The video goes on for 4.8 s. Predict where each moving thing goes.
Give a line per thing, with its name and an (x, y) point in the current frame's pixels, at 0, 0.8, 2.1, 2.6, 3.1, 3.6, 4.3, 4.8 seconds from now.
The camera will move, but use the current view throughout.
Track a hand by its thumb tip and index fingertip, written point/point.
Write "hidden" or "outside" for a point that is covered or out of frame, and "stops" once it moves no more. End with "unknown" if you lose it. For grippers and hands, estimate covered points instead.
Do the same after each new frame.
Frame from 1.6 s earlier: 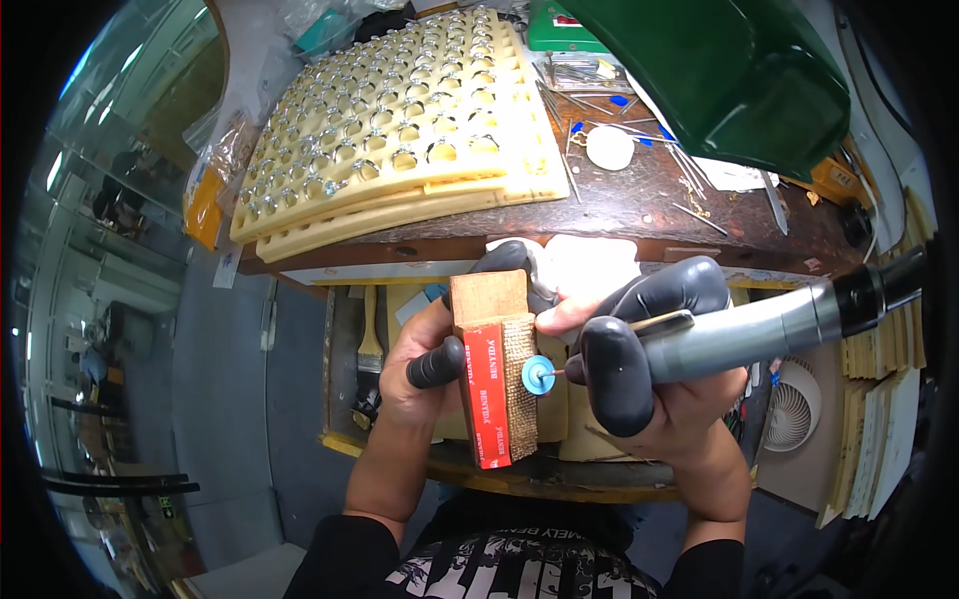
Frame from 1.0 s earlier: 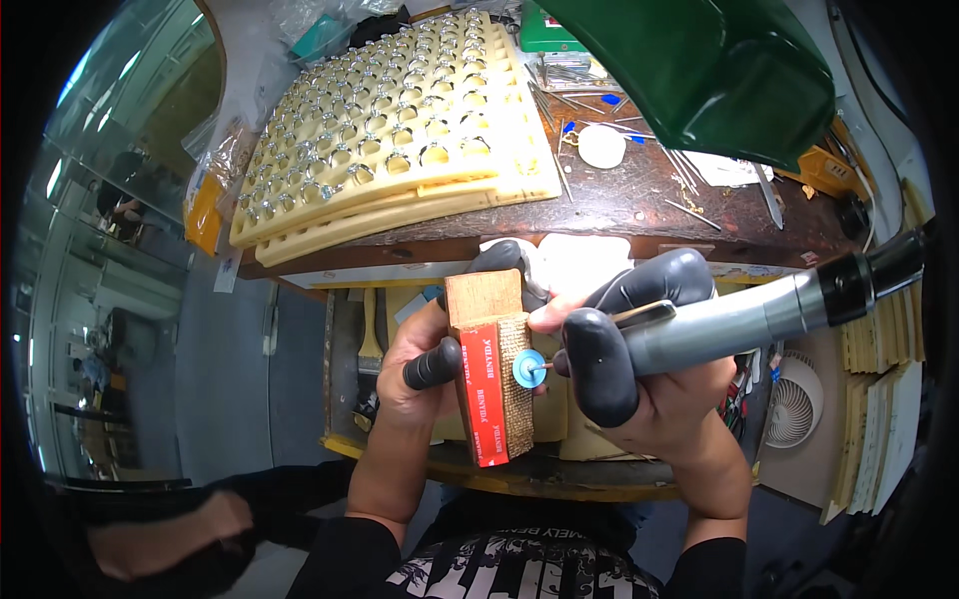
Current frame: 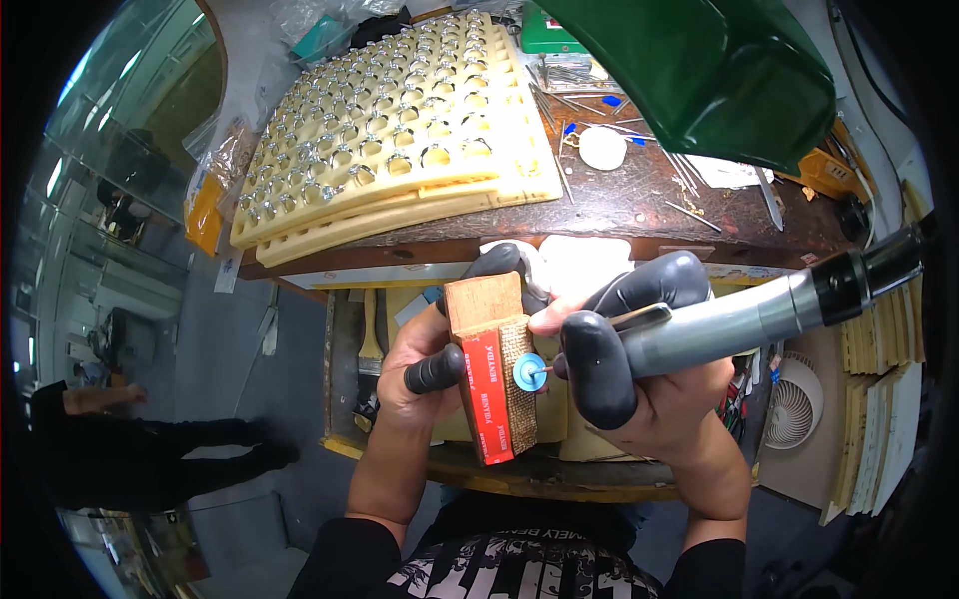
wooden abrasive block with red tape: (493, 367) (493, 367) (492, 368) (485, 368) (465, 352) (471, 355) (475, 355) (481, 353)
left hand: (446, 357)/(488, 268) (445, 370)/(485, 274) (448, 368)/(486, 272) (427, 349)/(484, 266) (422, 309)/(489, 245) (437, 299)/(497, 242) (440, 307)/(485, 244) (454, 309)/(495, 243)
right hand: (573, 321)/(560, 318) (572, 328)/(557, 325) (570, 331)/(560, 328) (563, 335)/(560, 321) (548, 317)/(561, 306) (576, 315)/(581, 317) (568, 319)/(579, 315) (566, 321)/(567, 321)

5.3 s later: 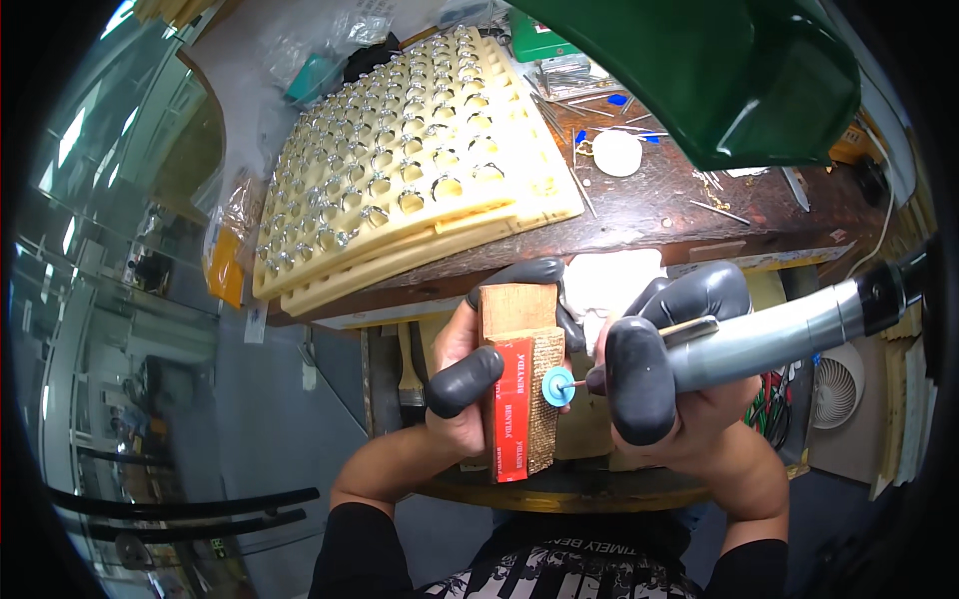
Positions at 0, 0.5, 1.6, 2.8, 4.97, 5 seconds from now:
wooden abrasive block with red tape: (521, 380) (520, 378) (517, 378) (501, 376) stops
silver rotary handpiece with blue wheel: (755, 341) (753, 343) (747, 335) (746, 320) stops
left hand: (492, 347)/(526, 268) (489, 346)/(524, 266) (485, 342)/(525, 264) (476, 315)/(544, 267) (483, 327)/(547, 281) (483, 327)/(548, 281)
right hand: (607, 340)/(607, 347) (596, 361)/(601, 329) (597, 341)/(598, 339) (597, 346)/(603, 315) stops

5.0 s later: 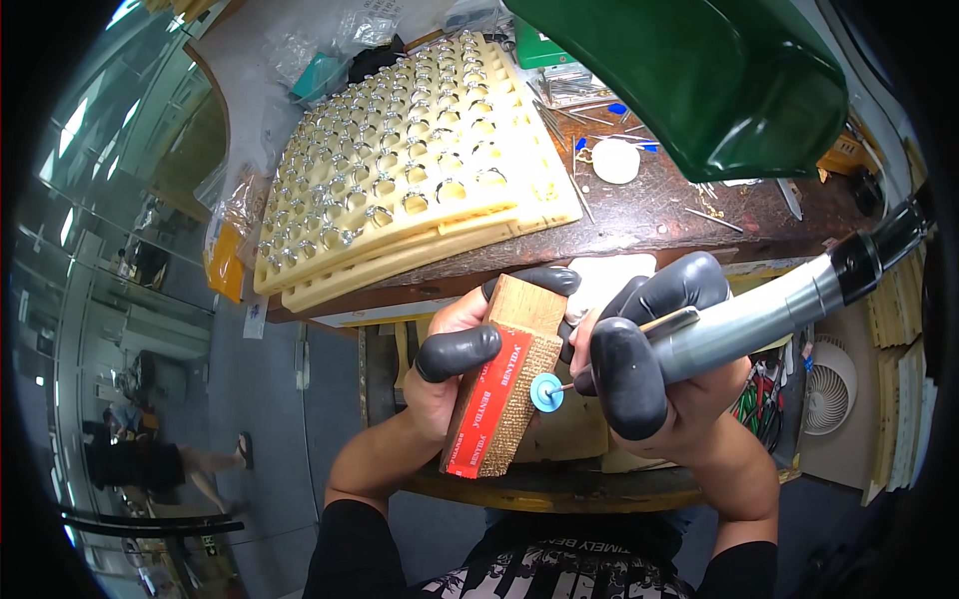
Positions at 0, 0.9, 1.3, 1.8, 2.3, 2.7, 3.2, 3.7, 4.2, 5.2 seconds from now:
wooden abrasive block with red tape: (505, 376) (504, 374) (505, 374) (507, 376) (516, 383) stops
left hand: (483, 327)/(545, 285) (482, 326)/(549, 277) (479, 325)/(548, 277) (485, 321)/(548, 275) (486, 344)/(545, 280) (485, 341)/(536, 280) (495, 348)/(543, 283) (499, 353)/(544, 280) (503, 353)/(544, 280) (494, 353)/(535, 280)
right hand: (593, 346)/(595, 324) (593, 354)/(599, 322) (593, 347)/(600, 323) (593, 339)/(599, 329) (590, 357)/(602, 317) (600, 356)/(611, 328) (597, 346)/(604, 347) (600, 349)/(608, 345) (598, 357)/(602, 341) (588, 359)/(605, 327)

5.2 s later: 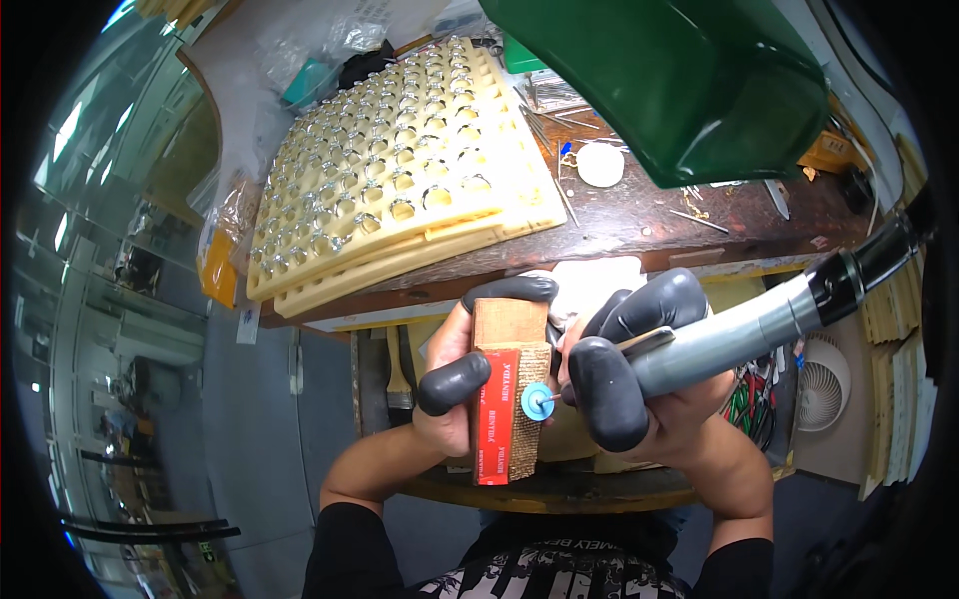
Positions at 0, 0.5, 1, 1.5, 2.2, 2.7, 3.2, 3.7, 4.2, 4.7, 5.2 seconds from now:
right hand: (578, 361)/(596, 329) (580, 350)/(595, 326) (582, 352)/(597, 328) (580, 356)/(595, 332) (582, 350)/(593, 331) (580, 349)/(597, 329) (577, 358)/(589, 334) (577, 356)/(585, 332) (570, 362)/(581, 337) (580, 361)/(603, 321) (567, 382)/(585, 334)

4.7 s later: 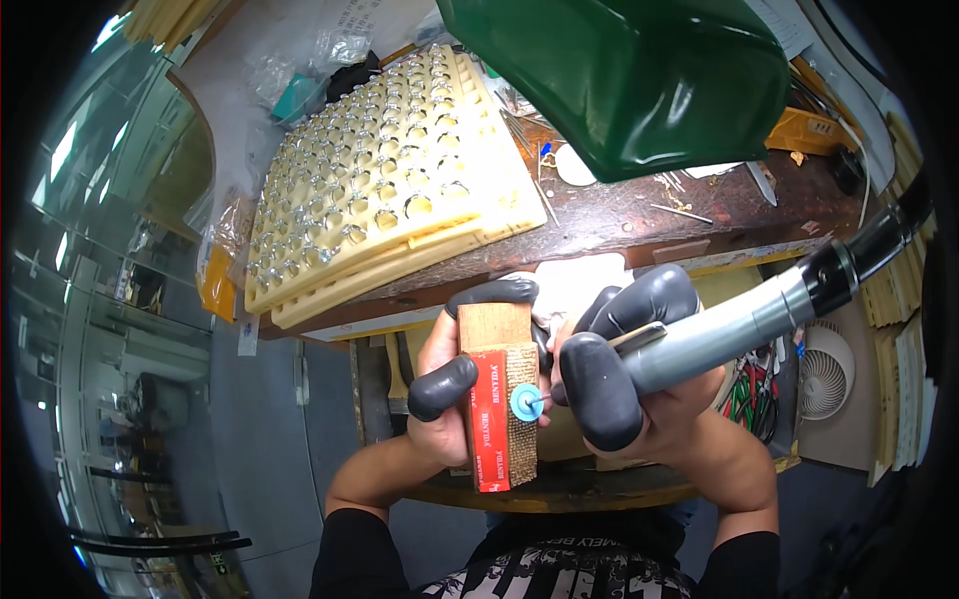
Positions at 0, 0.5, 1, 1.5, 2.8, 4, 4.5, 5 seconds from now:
right hand: (557, 359)/(576, 319) (547, 381)/(560, 332) (544, 382)/(558, 333) (547, 379)/(559, 343) (544, 380)/(560, 344) (544, 400)/(566, 336) (547, 379)/(565, 335) (550, 376)/(570, 337)

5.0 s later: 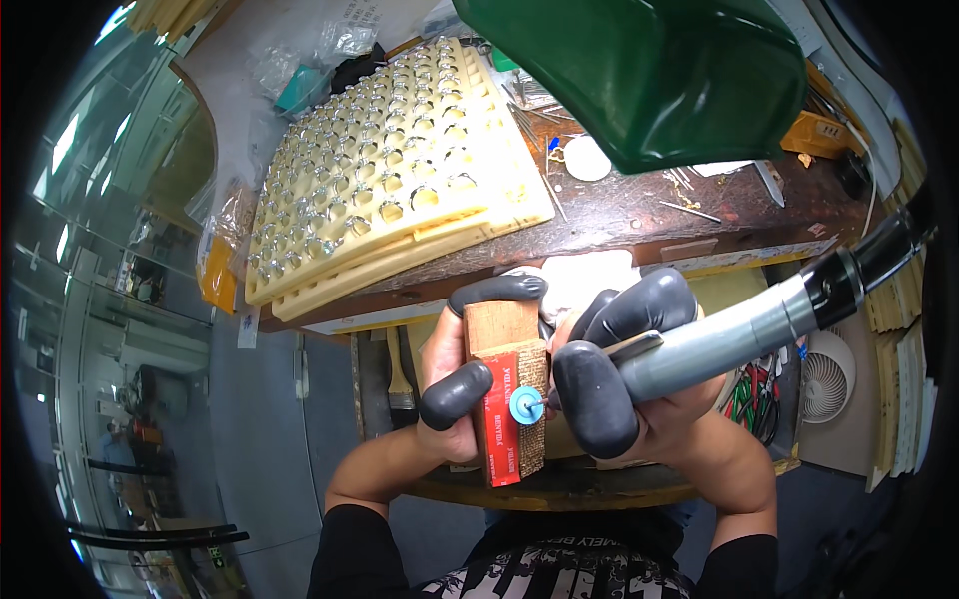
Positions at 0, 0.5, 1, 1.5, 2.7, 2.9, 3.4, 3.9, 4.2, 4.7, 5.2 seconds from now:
right hand: (555, 372)/(578, 332) (550, 399)/(573, 331) (554, 380)/(574, 329) (550, 381)/(576, 330) (554, 383)/(580, 329) (556, 386)/(579, 328) (557, 379)/(583, 322) (555, 390)/(580, 322) (557, 389)/(592, 321) (564, 372)/(597, 312) (563, 375)/(591, 315)

